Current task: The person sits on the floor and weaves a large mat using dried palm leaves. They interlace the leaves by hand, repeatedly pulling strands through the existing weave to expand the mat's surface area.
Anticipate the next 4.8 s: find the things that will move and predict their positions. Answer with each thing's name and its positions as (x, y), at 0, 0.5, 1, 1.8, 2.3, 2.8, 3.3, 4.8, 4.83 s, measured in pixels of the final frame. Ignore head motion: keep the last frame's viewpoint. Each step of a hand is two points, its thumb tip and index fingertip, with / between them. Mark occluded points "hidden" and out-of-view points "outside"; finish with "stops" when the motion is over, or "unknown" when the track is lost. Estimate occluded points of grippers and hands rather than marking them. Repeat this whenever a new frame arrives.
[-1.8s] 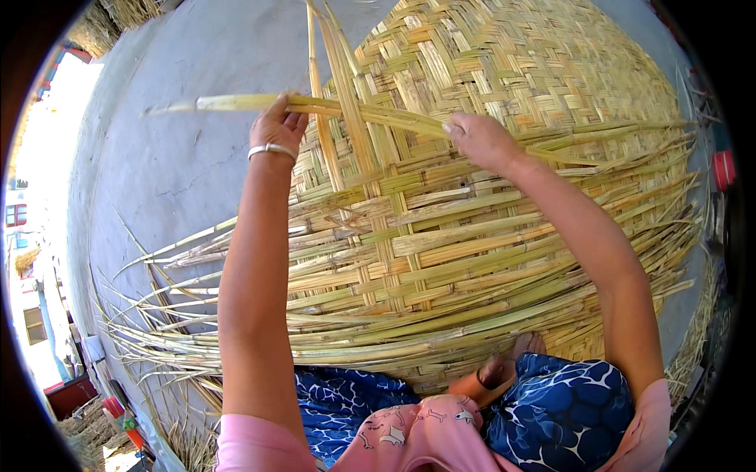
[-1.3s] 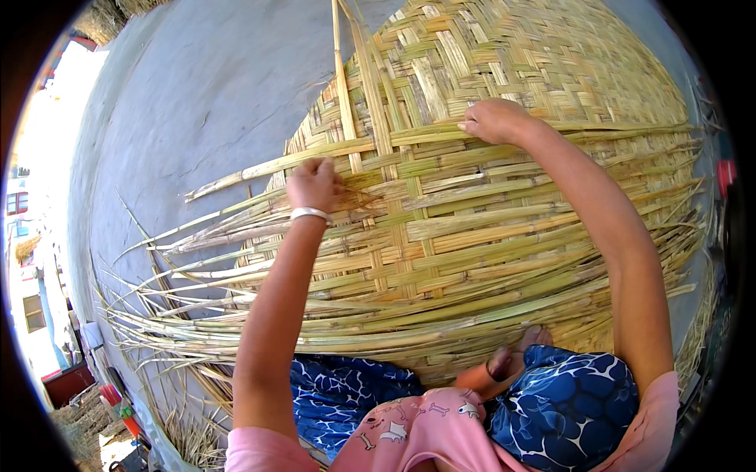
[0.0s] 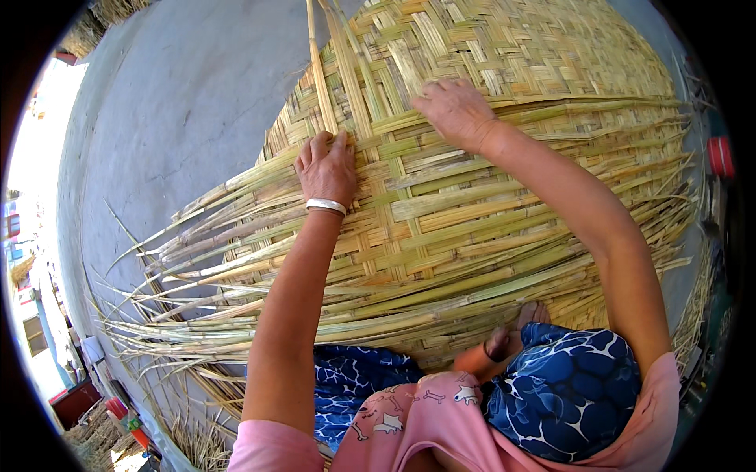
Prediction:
flat dried palm strip: (393, 125) (383, 137) (381, 137) (376, 134) (369, 132) hidden hidden hidden hidden
long dried palm strip: hidden hidden hidden hidden hidden hidden (315, 443) outside outside
left hand: (349, 151)/(343, 132) (373, 153)/(354, 155) (375, 151)/(352, 147) (362, 152)/(351, 148) (242, 309)/(238, 306) (314, 443)/(311, 445) (324, 443)/(324, 443) outside outside
right hand: (433, 117)/(424, 106) (408, 148)/(389, 127) (406, 148)/(394, 127) (407, 149)/(390, 125) (447, 172)/(420, 153) (490, 260)/(449, 247) (485, 344)/(447, 328) outside outside

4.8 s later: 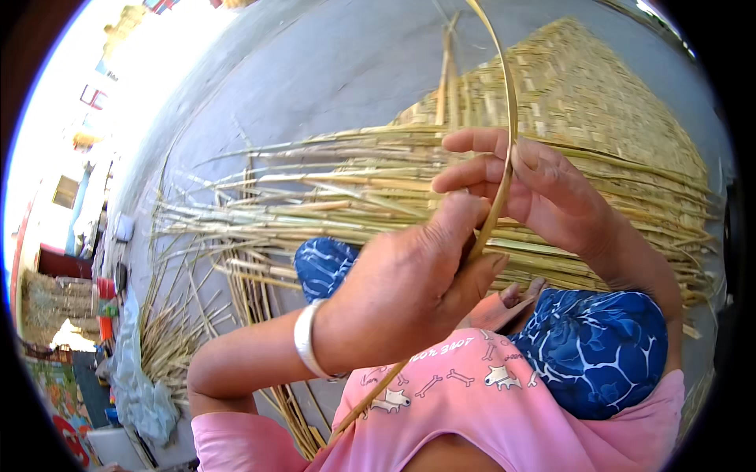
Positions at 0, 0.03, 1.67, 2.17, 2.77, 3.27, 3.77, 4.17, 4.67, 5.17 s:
long dried palm strip: (497, 206) (504, 194) (512, 179) (548, 195) (526, 224) (521, 233) (530, 233) (524, 224) (504, 223) (515, 195)
left hand: (469, 252)/(462, 212) (480, 256)/(476, 218) (157, 28)/(162, 20) (512, 192)/(505, 191) (510, 225)/(506, 219) (501, 233)/(493, 228) (515, 240)/(513, 244) (510, 216)/(507, 212) (454, 205)/(450, 201) (369, 186)/(371, 186)
right hand: (519, 161)/(465, 164) (518, 142)/(470, 149) (613, 206)/(607, 209) (599, 198)/(590, 199) (553, 219)/(545, 220) (548, 232)/(540, 230) (555, 223)/(548, 224) (547, 223)/(533, 225) (555, 221)/(549, 228) (614, 193)/(614, 201)

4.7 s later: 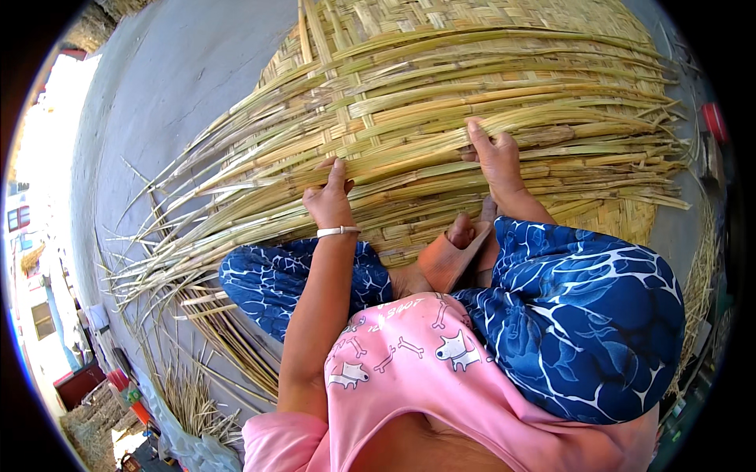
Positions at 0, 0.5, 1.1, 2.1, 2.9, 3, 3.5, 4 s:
long dried palm strip: (408, 153) (408, 115) (470, 29) (479, 30) (422, 24) (382, 26) (339, 17) (360, 2)
left hand: (339, 161)/(333, 158) (247, 186)/(251, 184) (234, 138)/(240, 132) (299, 79)/(309, 72) (295, 59)/(296, 58) (306, 49)/(309, 51) (299, 44)/(301, 49) (304, 36)/(304, 45)
right hand: (472, 124)/(469, 134) (538, 65)/(541, 74) (575, 3)/(570, 7) (523, 26)/(521, 28) (447, 11)/(459, 21) (392, 16)/(405, 18) (352, 15)/(362, 15) (358, 19)/(358, 16)

